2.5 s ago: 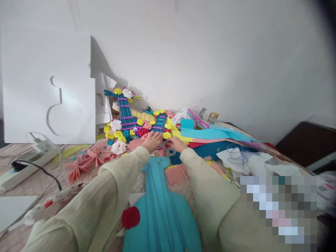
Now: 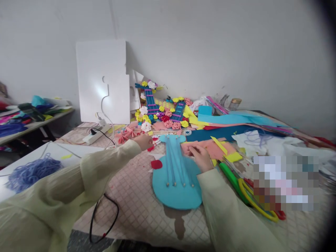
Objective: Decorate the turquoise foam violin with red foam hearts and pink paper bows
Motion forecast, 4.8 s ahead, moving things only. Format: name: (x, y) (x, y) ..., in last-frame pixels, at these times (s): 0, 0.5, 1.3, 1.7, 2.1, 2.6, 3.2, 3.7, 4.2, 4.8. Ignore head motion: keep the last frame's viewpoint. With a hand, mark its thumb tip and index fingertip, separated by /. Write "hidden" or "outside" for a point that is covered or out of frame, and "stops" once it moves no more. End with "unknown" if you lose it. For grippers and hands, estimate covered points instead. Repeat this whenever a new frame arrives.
red foam piece: (156, 165) (153, 147) (153, 138) (154, 136) (157, 157) (158, 163) (158, 164) (156, 162) (157, 161) (156, 155)
left hand: (157, 149)/(153, 148) (153, 149)/(155, 144) (156, 136)/(155, 135) (156, 133)/(156, 131) (159, 159)/(158, 154) (158, 171)/(162, 165) (162, 165)/(160, 167) (161, 163)/(158, 156) (161, 164)/(157, 161) (159, 156)/(158, 156)
right hand: (189, 147)/(187, 148) (193, 146)/(191, 147) (194, 151)/(193, 152) (192, 156)/(192, 156) (190, 159)/(190, 157) (191, 158)/(191, 157) (190, 158)/(190, 157) (190, 158)/(189, 157) (190, 158)/(189, 158) (191, 152)/(190, 155)

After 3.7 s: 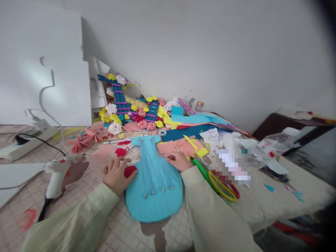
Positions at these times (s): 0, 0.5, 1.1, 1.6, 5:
red foam piece: (130, 171) (131, 170) (129, 162) (136, 162) (146, 129)
scissors with red and yellow handles: (223, 185) (223, 185) (223, 185) (223, 185) (153, 154)
left hand: (136, 171)/(132, 163) (136, 172)/(131, 169) (133, 163)/(132, 163) (137, 160)/(141, 166) (140, 127)/(147, 119)
right hand: (167, 160)/(166, 159) (167, 159)/(166, 160) (168, 153)/(167, 156) (156, 162)/(154, 162) (149, 159)/(146, 154)

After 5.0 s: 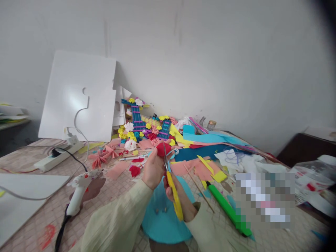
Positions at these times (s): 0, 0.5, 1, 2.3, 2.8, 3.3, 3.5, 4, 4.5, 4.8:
left hand: (158, 147)/(165, 139) (159, 148)/(164, 139) (160, 148)/(168, 141) (159, 147)/(167, 145) (158, 147)/(166, 141) (159, 147)/(168, 145) stops

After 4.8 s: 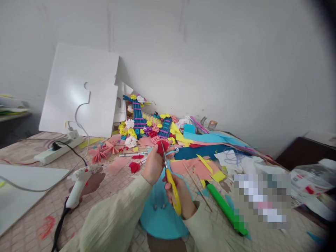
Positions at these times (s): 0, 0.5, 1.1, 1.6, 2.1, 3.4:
red foam piece: (162, 147) (164, 148) (159, 150) (175, 162) (174, 164) (181, 167)
scissors with red and yellow handles: (167, 172) (169, 172) (172, 171) (192, 163) (200, 162) (200, 162)
left hand: (158, 144)/(168, 143) (160, 145)/(169, 144) (156, 148)/(160, 148) (173, 159)/(178, 159) (176, 159)/(183, 159) (183, 163)/(182, 166)
right hand: (164, 178)/(165, 181) (163, 182)/(165, 182) (177, 172)/(166, 179) (182, 163)/(185, 166) (196, 161)/(199, 164) (187, 164)/(190, 166)

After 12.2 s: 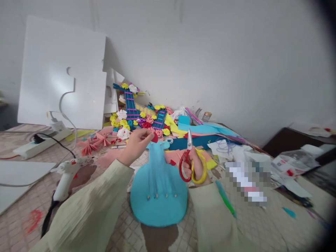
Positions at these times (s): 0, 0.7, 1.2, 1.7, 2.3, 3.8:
red foam piece: (154, 137) (159, 139) (161, 141) (169, 147) (179, 157) (162, 137)
scissors with red and yellow handles: hidden hidden (203, 154) (196, 155) (185, 157) (174, 162)
left hand: (153, 135)/(152, 141) (158, 136)/(156, 143) (162, 138)/(159, 145) (169, 143)/(169, 150) (178, 155)/(181, 159) (163, 138)/(163, 146)

